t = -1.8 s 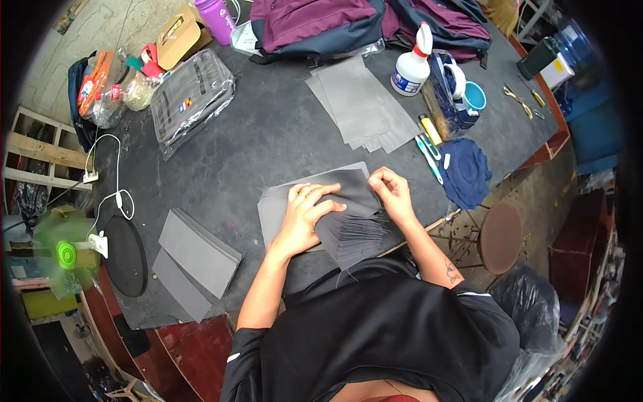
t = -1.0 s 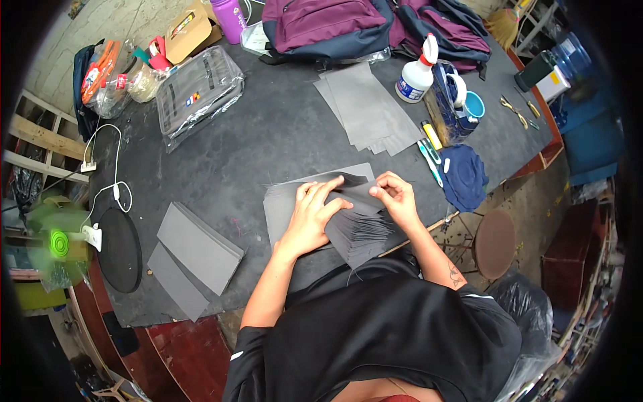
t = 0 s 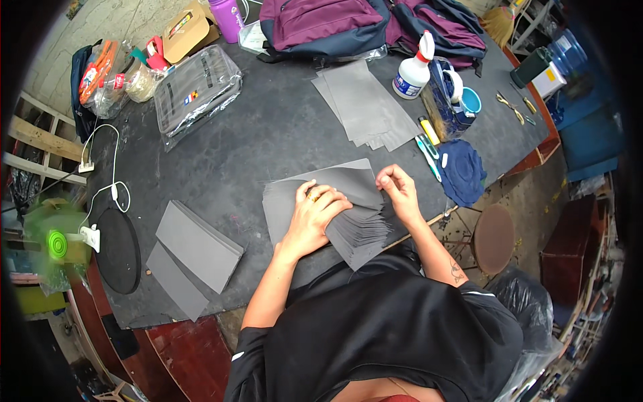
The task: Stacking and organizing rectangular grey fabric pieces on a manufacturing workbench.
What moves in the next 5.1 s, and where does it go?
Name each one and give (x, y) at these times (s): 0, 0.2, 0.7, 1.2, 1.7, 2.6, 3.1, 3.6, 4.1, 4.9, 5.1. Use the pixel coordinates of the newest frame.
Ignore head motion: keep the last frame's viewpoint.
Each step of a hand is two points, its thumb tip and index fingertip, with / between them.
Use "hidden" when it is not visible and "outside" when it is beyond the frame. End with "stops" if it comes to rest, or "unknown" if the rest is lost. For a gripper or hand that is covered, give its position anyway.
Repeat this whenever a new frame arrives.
left hand: (333, 224)/(347, 205) (336, 224)/(349, 206) (329, 218)/(343, 198) (328, 220)/(344, 200) (328, 220)/(342, 203) (330, 220)/(344, 201) (330, 219)/(345, 192) (329, 220)/(345, 200) stops
right hand: (375, 181)/(380, 180) (368, 184)/(376, 184) (369, 185)/(374, 186) (368, 181)/(375, 182) (370, 183)/(374, 186) (378, 174)/(375, 180) (358, 175)/(366, 162) (367, 178)/(371, 175) (367, 185)/(369, 180) (365, 178)/(371, 177) (369, 177)/(372, 175)

